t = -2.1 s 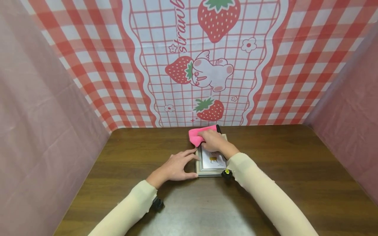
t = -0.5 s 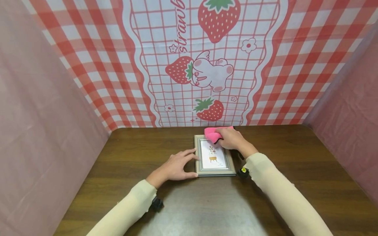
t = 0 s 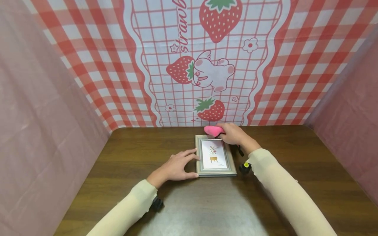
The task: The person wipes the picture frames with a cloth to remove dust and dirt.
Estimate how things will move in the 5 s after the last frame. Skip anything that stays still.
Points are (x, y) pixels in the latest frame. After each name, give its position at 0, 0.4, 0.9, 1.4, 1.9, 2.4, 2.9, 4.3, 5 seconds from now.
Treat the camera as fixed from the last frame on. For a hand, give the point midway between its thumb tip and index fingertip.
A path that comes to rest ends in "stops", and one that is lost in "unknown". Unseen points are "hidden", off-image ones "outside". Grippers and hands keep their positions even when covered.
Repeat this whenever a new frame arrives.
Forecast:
pink cloth with black trim: (217, 132) (216, 127) (215, 131) (215, 131) (215, 131) (214, 131) (206, 132) (208, 131) (216, 131)
right hand: (220, 133) (218, 128) (216, 130) (216, 132) (217, 132) (214, 132) (206, 133) (209, 133) (218, 132)

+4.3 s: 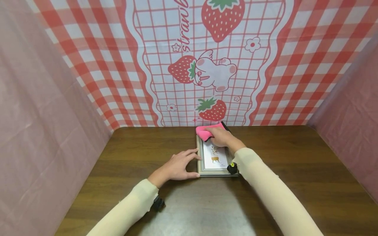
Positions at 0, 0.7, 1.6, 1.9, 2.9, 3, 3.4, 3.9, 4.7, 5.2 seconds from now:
pink cloth with black trim: (210, 131) (217, 131) (214, 131) (209, 132) (203, 132) (204, 132) (209, 131) (219, 131) (221, 129) (223, 134)
right hand: (210, 133) (220, 132) (214, 132) (208, 133) (202, 133) (203, 133) (209, 132) (220, 131) (223, 130) (227, 135)

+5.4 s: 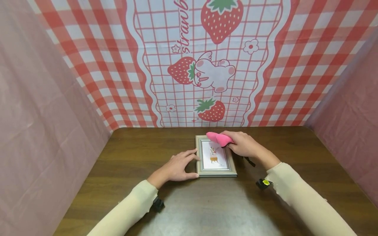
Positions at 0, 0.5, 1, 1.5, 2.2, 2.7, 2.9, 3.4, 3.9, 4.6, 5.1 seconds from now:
pink cloth with black trim: (221, 139) (218, 159) (217, 171) (218, 183) (219, 184) (221, 184) (221, 184) (221, 184) (221, 184) (221, 183) (222, 180)
left hand: (203, 167) (203, 167) (203, 167) (203, 167) (203, 167) (202, 168) (204, 170) (215, 181) (227, 195) (230, 193) (229, 189)
right hand: (226, 140) (222, 159) (218, 177) (214, 191) (213, 187) (223, 175) (226, 170) (232, 155) (231, 149) stops

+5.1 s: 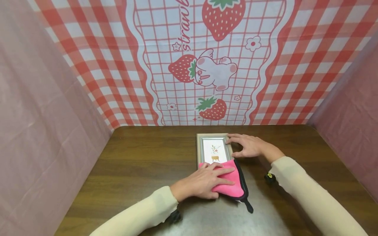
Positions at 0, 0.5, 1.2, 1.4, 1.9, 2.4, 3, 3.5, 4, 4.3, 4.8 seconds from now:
pink cloth with black trim: (223, 180) (224, 178) (223, 175) (221, 170) (220, 171) (220, 171) (208, 171) (200, 173) (201, 173) (206, 173) (220, 172)
left hand: (230, 188) (229, 184) (230, 178) (229, 173) (227, 178) (227, 178) (215, 178) (206, 178) (208, 179) (214, 179) (228, 179)

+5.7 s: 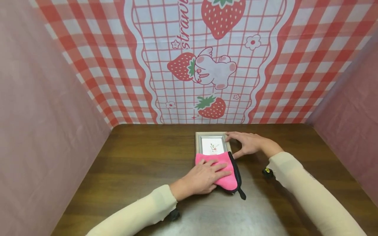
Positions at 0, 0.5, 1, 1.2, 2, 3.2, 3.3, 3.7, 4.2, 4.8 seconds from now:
pink cloth with black trim: (219, 170) (210, 171) (204, 171) (204, 172) (215, 171) (210, 172) (209, 173) (209, 175) stops
left hand: (227, 178) (218, 177) (211, 177) (212, 177) (224, 177) (219, 179) (218, 180) (218, 176) stops

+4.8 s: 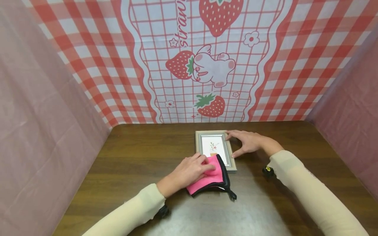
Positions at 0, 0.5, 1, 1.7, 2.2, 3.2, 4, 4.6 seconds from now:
pink cloth with black trim: (209, 175) (210, 175) (219, 175) (226, 175) (224, 175) (211, 175) (226, 175) (226, 176)
left hand: (217, 172) (219, 171) (228, 170) (235, 168) (230, 170) (218, 170) (232, 168) (233, 169)

